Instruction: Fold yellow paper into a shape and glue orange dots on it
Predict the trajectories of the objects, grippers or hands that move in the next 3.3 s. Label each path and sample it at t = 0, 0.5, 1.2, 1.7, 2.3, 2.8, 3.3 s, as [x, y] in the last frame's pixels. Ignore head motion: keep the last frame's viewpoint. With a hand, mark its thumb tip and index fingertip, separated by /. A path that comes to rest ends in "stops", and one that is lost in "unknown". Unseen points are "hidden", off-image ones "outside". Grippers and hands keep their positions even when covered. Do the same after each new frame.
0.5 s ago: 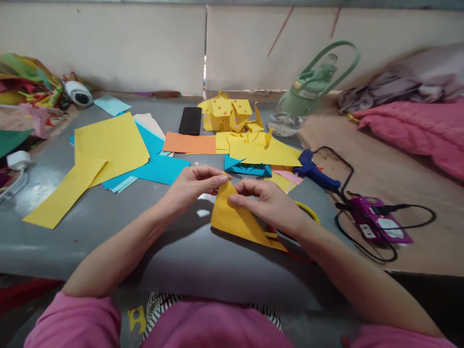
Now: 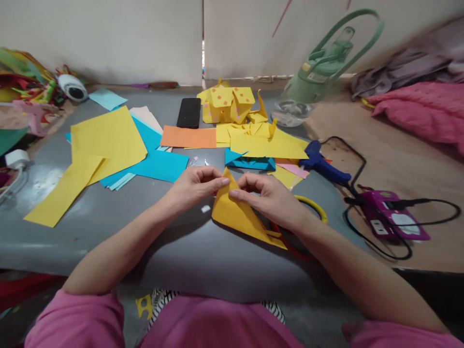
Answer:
folded yellow paper: [239, 212] [246, 204] [243, 208] [241, 221] [240, 216] [248, 196] [245, 194]
left hand: [240, 178]/[225, 186] [241, 190]/[228, 197] [237, 183]/[224, 195] [234, 193]/[226, 203] [235, 181]/[224, 194] [234, 196]/[240, 161] [232, 174]/[230, 176]
right hand: [226, 190]/[237, 197] [237, 180]/[247, 185] [234, 186]/[244, 189] [230, 188]/[235, 191] [236, 192]/[239, 198] [247, 175]/[248, 177] [272, 215]/[274, 212]

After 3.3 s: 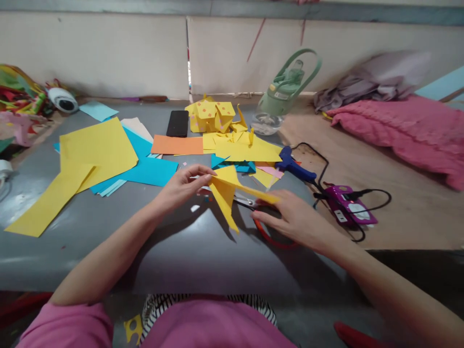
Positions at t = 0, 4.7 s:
folded yellow paper: [228, 192] [198, 196]
left hand: [215, 174]/[215, 177] [195, 185]/[205, 176]

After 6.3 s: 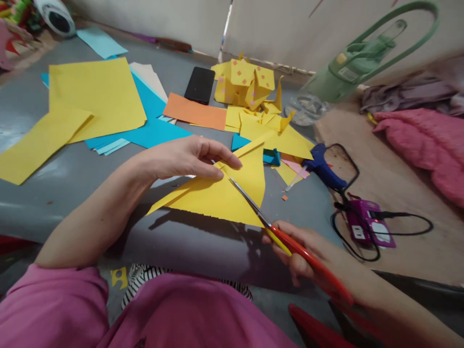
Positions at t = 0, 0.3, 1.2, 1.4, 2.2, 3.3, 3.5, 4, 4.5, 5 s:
folded yellow paper: [221, 191] [222, 193] [221, 194] [219, 194] [223, 186] [225, 188] [224, 188] [224, 191] [214, 172] [208, 203]
scissors with red and yellow handles: [279, 235] [278, 234] [275, 231] [274, 230] [269, 223] [275, 223] [274, 223] [275, 223] [295, 195] [296, 196]
left hand: [223, 173]/[238, 169] [225, 174]/[240, 170] [223, 178]/[242, 170] [223, 173]/[242, 168] [224, 171]/[236, 169] [228, 174]/[250, 167] [229, 174]/[251, 167] [228, 174]/[246, 163] [228, 150]/[230, 153] [210, 196]/[212, 190]
right hand: [281, 254]/[265, 246] [277, 249]/[264, 246] [270, 247]/[263, 246] [269, 245]/[259, 243] [263, 235]/[254, 234] [270, 244]/[265, 240] [269, 242]/[264, 238] [267, 241]/[268, 239] [295, 205]/[304, 198] [238, 209]/[220, 213]

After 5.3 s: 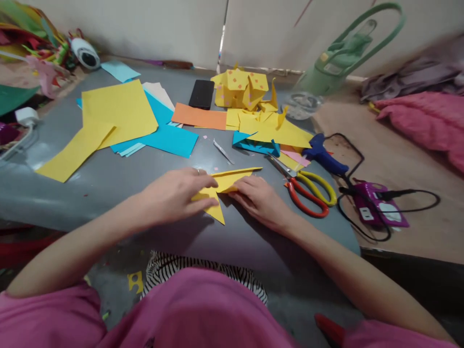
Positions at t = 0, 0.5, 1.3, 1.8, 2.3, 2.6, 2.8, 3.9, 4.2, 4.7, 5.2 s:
folded yellow paper: [218, 189] [215, 190] [215, 189] [215, 189] [214, 189] [214, 190] [213, 190] [222, 178] [223, 178] stops
left hand: [215, 198]/[214, 187] [204, 213]/[217, 198] [200, 197]/[200, 186] [203, 197]/[204, 199] [207, 198]/[206, 197] [206, 200]/[208, 196] [204, 197]/[208, 191] [211, 178]/[210, 180] [217, 185]/[217, 181] [211, 183]/[219, 182] [211, 183]/[220, 184]
right hand: [229, 191]/[230, 195] [236, 178]/[234, 179] [225, 193]/[224, 186] [223, 191]/[225, 189] [223, 190]/[222, 189] [223, 190]/[222, 189] [223, 191]/[221, 191] [228, 189]/[228, 186] [229, 191]/[228, 188] [232, 190]/[228, 188] [235, 191]/[231, 188]

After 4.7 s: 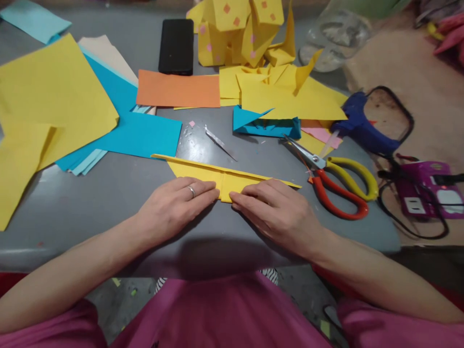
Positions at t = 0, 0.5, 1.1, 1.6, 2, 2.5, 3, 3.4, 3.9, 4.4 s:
left hand: [208, 199]/[218, 193] [208, 200]/[221, 195] [209, 199]/[222, 191] [207, 198]/[219, 186] [205, 198]/[215, 187] [211, 199]/[219, 186] [224, 228]/[221, 189] [230, 232]/[224, 190] [230, 233]/[223, 197] [237, 245]/[226, 199]
right hand: [237, 202]/[232, 197] [242, 200]/[235, 196] [247, 198]/[231, 190] [250, 196]/[233, 189] [249, 196]/[234, 188] [244, 197]/[231, 189] [240, 205]/[229, 188] [239, 205]/[229, 190] [233, 208]/[231, 196] [236, 216]/[229, 197]

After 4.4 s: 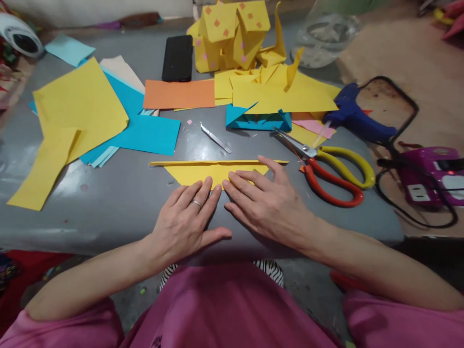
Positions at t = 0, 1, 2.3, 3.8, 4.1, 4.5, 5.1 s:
folded yellow paper: [217, 174] [211, 173] [216, 173] [215, 184] stops
left hand: [230, 229]/[220, 186] [226, 229]/[211, 187] [200, 170]/[202, 167] [214, 176]/[214, 175] [210, 175]/[214, 177] [218, 181]/[213, 177] [209, 175]/[208, 179]
right hand: [228, 201]/[222, 184] [216, 206]/[215, 178] [229, 169]/[226, 167] [230, 183]/[226, 182] [231, 181]/[225, 184] [229, 178]/[227, 178] [228, 174]/[232, 177]

